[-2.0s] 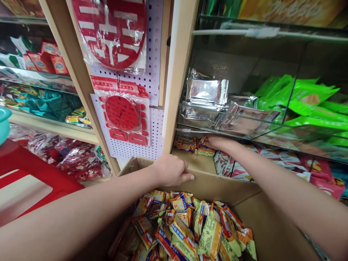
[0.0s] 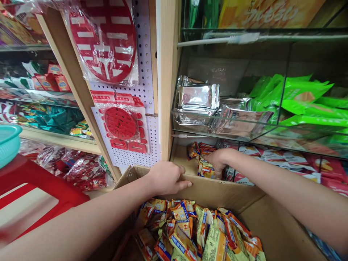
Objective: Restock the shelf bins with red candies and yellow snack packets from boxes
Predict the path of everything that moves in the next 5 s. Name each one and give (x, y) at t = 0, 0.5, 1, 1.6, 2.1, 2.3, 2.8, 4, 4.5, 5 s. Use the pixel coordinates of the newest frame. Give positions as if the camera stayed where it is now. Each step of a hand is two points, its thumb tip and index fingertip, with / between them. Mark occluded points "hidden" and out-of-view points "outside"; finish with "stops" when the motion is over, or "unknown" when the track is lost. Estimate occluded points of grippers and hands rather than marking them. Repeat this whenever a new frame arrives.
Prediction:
yellow snack packet with blue stripe: (194, 150) (190, 149) (186, 148) (209, 169) (212, 165) (215, 167) (216, 171) (228, 176) (236, 182) (232, 165)
left hand: (192, 184)/(178, 179) (192, 183)/(177, 179) (193, 183)/(182, 175) (203, 173)/(204, 160) (207, 177)/(208, 163) (213, 163)/(208, 157) (206, 155)/(200, 158) (201, 156)/(196, 165) (203, 156)/(198, 164) (188, 145)/(187, 151)
right hand: (206, 174)/(204, 161) (186, 155)/(190, 149) (189, 157)/(187, 145) (213, 174)/(207, 165) (214, 169)/(212, 162) (212, 166)/(210, 159) (220, 155)/(222, 164) (238, 157)/(231, 162) (240, 157)/(233, 162) (243, 150)/(237, 157)

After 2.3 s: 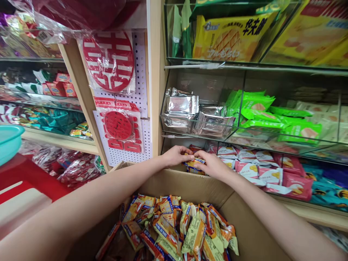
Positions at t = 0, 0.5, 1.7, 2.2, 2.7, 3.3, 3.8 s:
yellow snack packet with blue stripe: (194, 161) (191, 161) (192, 160) (193, 162) (200, 155) (185, 157) (178, 150)
left hand: (196, 160)/(194, 155) (187, 151)/(184, 155) (181, 150)/(179, 159) (181, 150)/(179, 157) (172, 143)/(172, 148) (185, 161)/(183, 149) (183, 169)/(174, 174)
right hand: (196, 163)/(194, 157) (200, 152)/(202, 160) (210, 152)/(207, 157) (210, 151)/(207, 156) (215, 147)/(212, 153) (194, 162)/(193, 152) (183, 149)/(184, 147)

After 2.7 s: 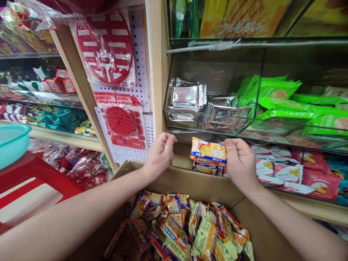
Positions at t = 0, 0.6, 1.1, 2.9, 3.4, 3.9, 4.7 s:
yellow snack packet with blue stripe: (209, 151) (191, 153) (182, 145) hidden (178, 140) hidden hidden
yellow snack packet with blue stripe: hidden hidden hidden hidden (197, 156) (190, 152) (187, 154)
left hand: (176, 137)/(177, 143) (191, 157)/(189, 144) (188, 166)/(179, 171) (185, 161)/(178, 167) (186, 162)/(179, 167) (192, 155)/(191, 152) (189, 155)/(186, 154)
right hand: (224, 142)/(221, 148) (201, 158)/(199, 147) (188, 144)/(188, 142) (179, 140)/(178, 138) (199, 167)/(198, 162) (193, 158)/(189, 151) (192, 152)/(191, 141)

